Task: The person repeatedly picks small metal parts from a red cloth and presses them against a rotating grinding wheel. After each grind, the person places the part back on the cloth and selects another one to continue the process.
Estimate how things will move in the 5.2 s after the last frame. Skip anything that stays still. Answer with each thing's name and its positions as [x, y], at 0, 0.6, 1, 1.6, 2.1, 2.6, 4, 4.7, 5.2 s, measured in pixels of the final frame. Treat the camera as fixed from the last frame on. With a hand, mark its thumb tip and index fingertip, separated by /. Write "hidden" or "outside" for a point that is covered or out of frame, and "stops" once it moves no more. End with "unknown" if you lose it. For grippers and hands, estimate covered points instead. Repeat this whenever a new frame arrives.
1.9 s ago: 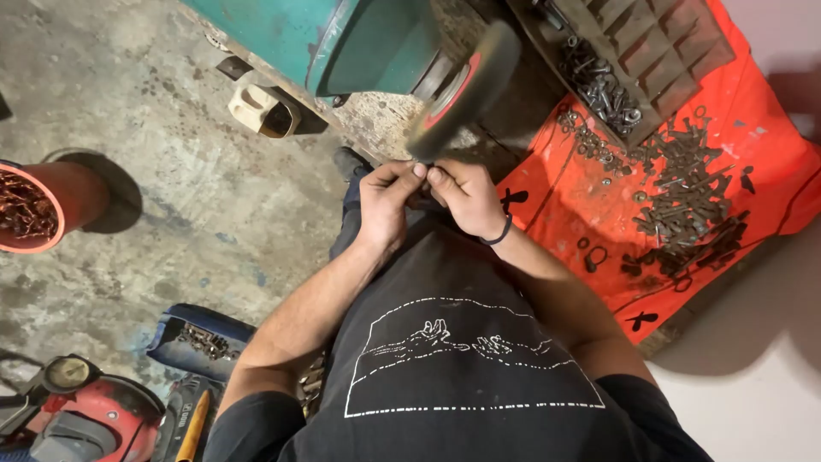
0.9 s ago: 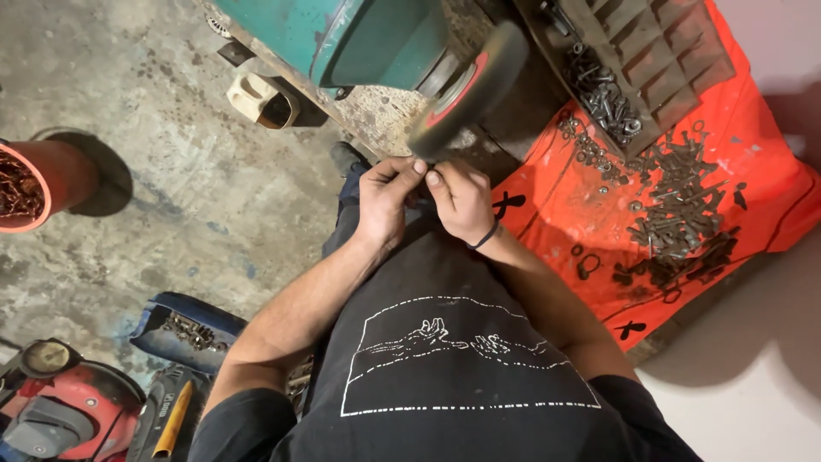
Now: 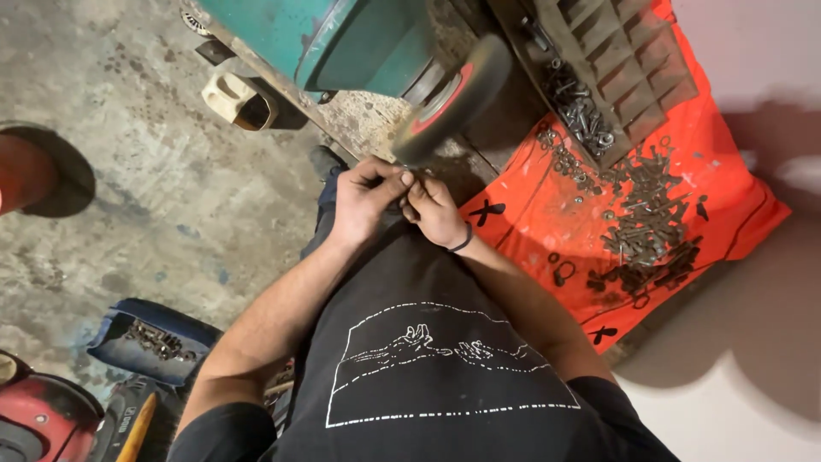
small steel bolt: [408, 171] [411, 170] [395, 165] [399, 159] [398, 156] [402, 158] stops
left hand: [404, 176]/[403, 178] [406, 174]/[401, 179] [391, 174]/[393, 172] [391, 175]/[387, 155] [385, 166]/[384, 152] stops
right hand: [411, 183]/[400, 188] [411, 181]/[404, 193] [405, 176]/[410, 168] [414, 170]/[417, 166] [414, 169]/[406, 173] [424, 166]/[408, 177] [425, 168]/[421, 185] [418, 174]/[407, 173] [424, 174]/[412, 186]

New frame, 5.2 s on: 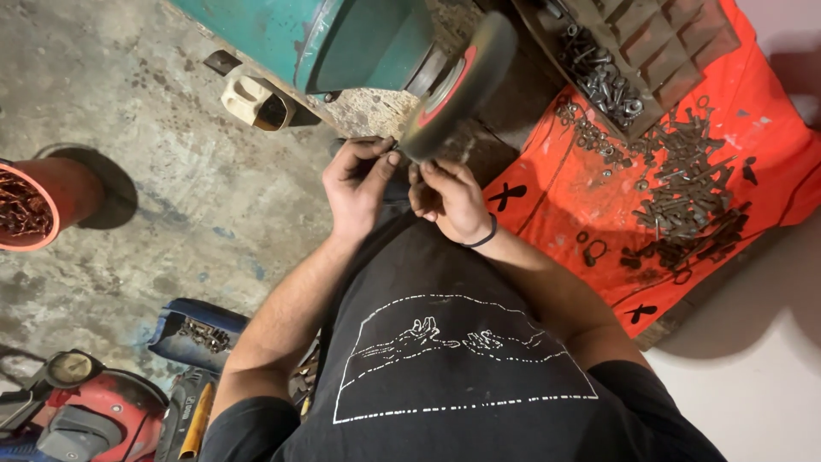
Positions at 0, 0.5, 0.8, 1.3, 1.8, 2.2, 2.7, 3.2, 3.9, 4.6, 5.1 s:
small steel bolt: [404, 153] [409, 189] [415, 185] [408, 172] [410, 166] [408, 164] [406, 164] [411, 171] [407, 173] [408, 174] [425, 174]
left hand: [393, 157]/[387, 149] [395, 195]/[403, 172] [392, 198]/[391, 156] [384, 178]/[380, 168] [389, 160]/[389, 155] [392, 163]/[390, 156] [391, 164]/[384, 159] [388, 170]/[379, 169] [389, 171]/[382, 168] [399, 184]/[395, 183] [416, 179]/[427, 176]
right hand: [428, 164]/[416, 177] [418, 194]/[416, 165] [415, 188]/[417, 173] [417, 178]/[429, 167] [419, 171]/[428, 164] [427, 170]/[423, 185] [432, 165]/[434, 188] [436, 165]/[437, 190] [420, 175]/[422, 161] [431, 179]/[432, 205] [424, 178]/[431, 168]

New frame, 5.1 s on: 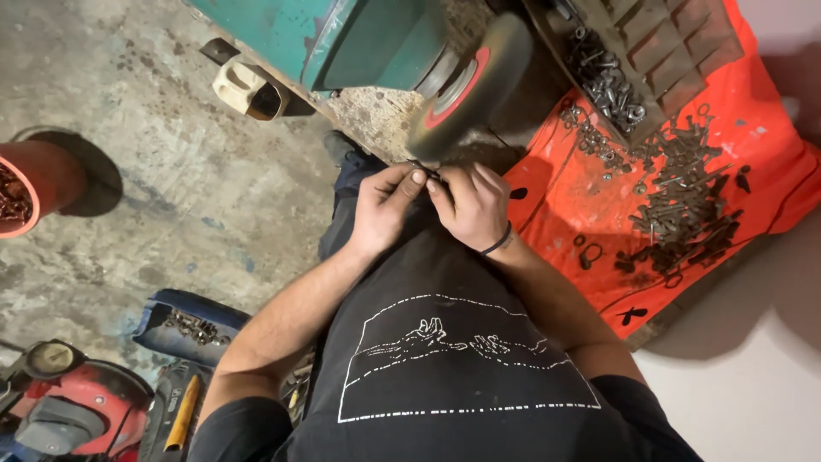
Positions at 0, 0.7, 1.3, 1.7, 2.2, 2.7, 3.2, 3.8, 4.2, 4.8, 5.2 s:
small steel bolt: [430, 173] [431, 173] [430, 169] [433, 174] [434, 175] [431, 168] [450, 154] hidden hidden hidden hidden
small rusty bolt: hidden hidden hidden hidden hidden hidden hidden hidden hidden [641, 153] [631, 197]
left hand: [420, 178]/[430, 175] [423, 177]/[434, 176] [422, 175]/[436, 176] [421, 172]/[434, 179] [424, 178]/[427, 178] [423, 173]/[429, 180] [451, 162]/[453, 167] [622, 114]/[646, 101] [555, 177]/[565, 167] [580, 184]/[584, 176] [632, 201]/[635, 191]
right hand: [429, 178]/[436, 168] [432, 179]/[438, 179] [446, 169]/[430, 174] [446, 161]/[450, 196] [434, 181]/[438, 187] [440, 170]/[430, 182] [455, 186]/[441, 207] [623, 195]/[620, 191] [633, 168]/[638, 154] [638, 155]/[643, 153] [639, 203]/[624, 198]

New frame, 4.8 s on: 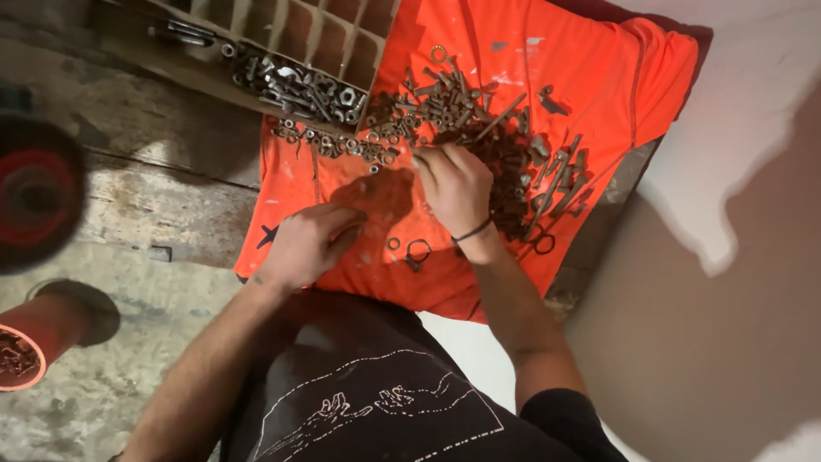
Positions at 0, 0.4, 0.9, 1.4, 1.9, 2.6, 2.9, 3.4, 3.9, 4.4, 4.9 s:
small rusty bolt: [417, 153] [360, 260] [203, 342] [107, 353] [109, 321] [108, 326] [97, 330] [103, 325] stops
left hand: [356, 234]/[359, 219] [340, 278]/[344, 260] [175, 367]/[170, 358] [87, 370]/[82, 360] [95, 352]/[85, 332] [97, 347]/[91, 324] [84, 350]/[77, 329] [77, 350]/[75, 335] [82, 344]/[78, 332] [82, 342]/[78, 330] [86, 342]/[85, 330]
right hand: [415, 157]/[419, 152] [383, 258]/[381, 247] [236, 338]/[235, 325] [126, 346]/[129, 341] [138, 311]/[142, 314] [124, 320]/[123, 321] [117, 320]/[113, 323] [130, 305]/[128, 309] [131, 304]/[132, 315] [138, 304]/[141, 323] [126, 317]/[127, 327]

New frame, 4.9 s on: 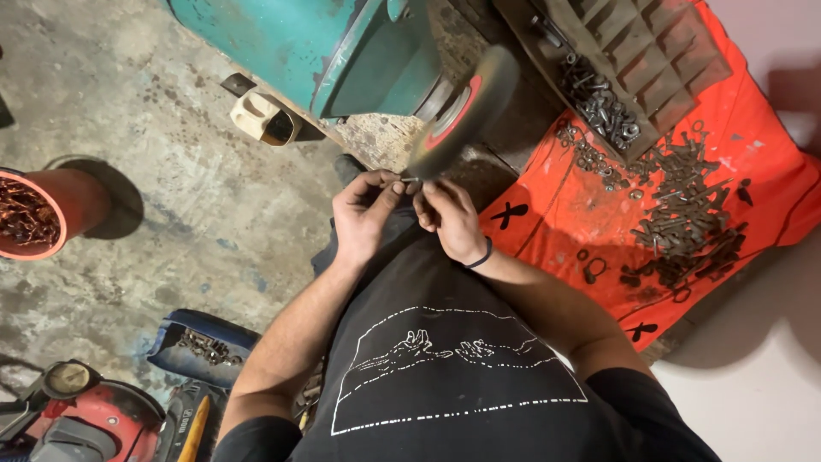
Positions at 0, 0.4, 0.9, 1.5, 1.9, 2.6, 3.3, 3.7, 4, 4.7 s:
left hand: [397, 188]/[396, 179] [395, 187]/[396, 179] [400, 187]/[397, 174] [407, 195]/[402, 176] [408, 196]/[403, 177] [407, 191]/[412, 180] [404, 184]/[410, 180] [409, 182]/[411, 179] [409, 185]/[411, 181] [405, 199]/[411, 193]
right hand: [430, 185]/[416, 193] [420, 196]/[413, 196] [427, 185]/[419, 184] [434, 183]/[422, 185] [435, 183]/[424, 185] [432, 184]/[422, 192] [420, 184]/[413, 191] [424, 181]/[421, 188] [425, 182]/[416, 187] [416, 196]/[425, 189]

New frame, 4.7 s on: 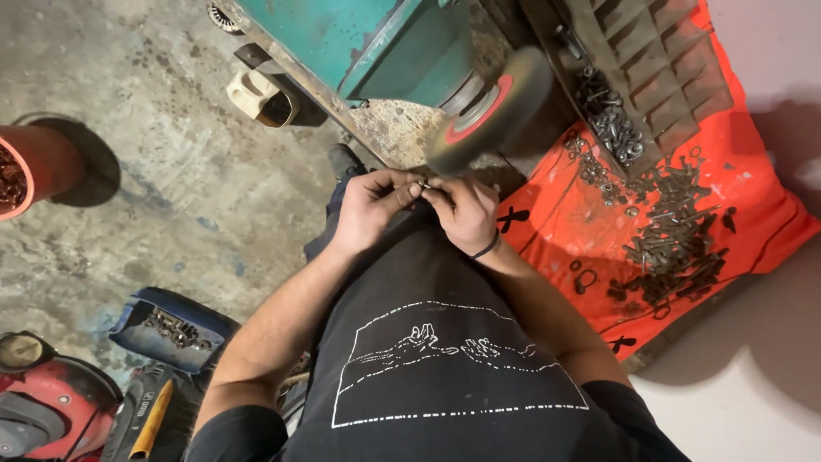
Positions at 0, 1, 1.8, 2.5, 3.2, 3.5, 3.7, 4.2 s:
small rusty bolt: [425, 186] [428, 177] [430, 175] [435, 211] [433, 179] [432, 176] [431, 178] [447, 255]
left hand: [414, 189]/[419, 185] [421, 180]/[424, 177] [422, 181]/[421, 176] [424, 219]/[422, 205] [424, 183]/[420, 181] [425, 179]/[416, 180] [424, 184]/[413, 184] [438, 257]/[435, 245]
right hand: [426, 187]/[437, 182] [433, 183]/[436, 184] [440, 180]/[430, 188] [432, 202]/[426, 206] [435, 182]/[424, 186] [432, 179]/[419, 180] [431, 180]/[412, 179] [439, 235]/[443, 238]

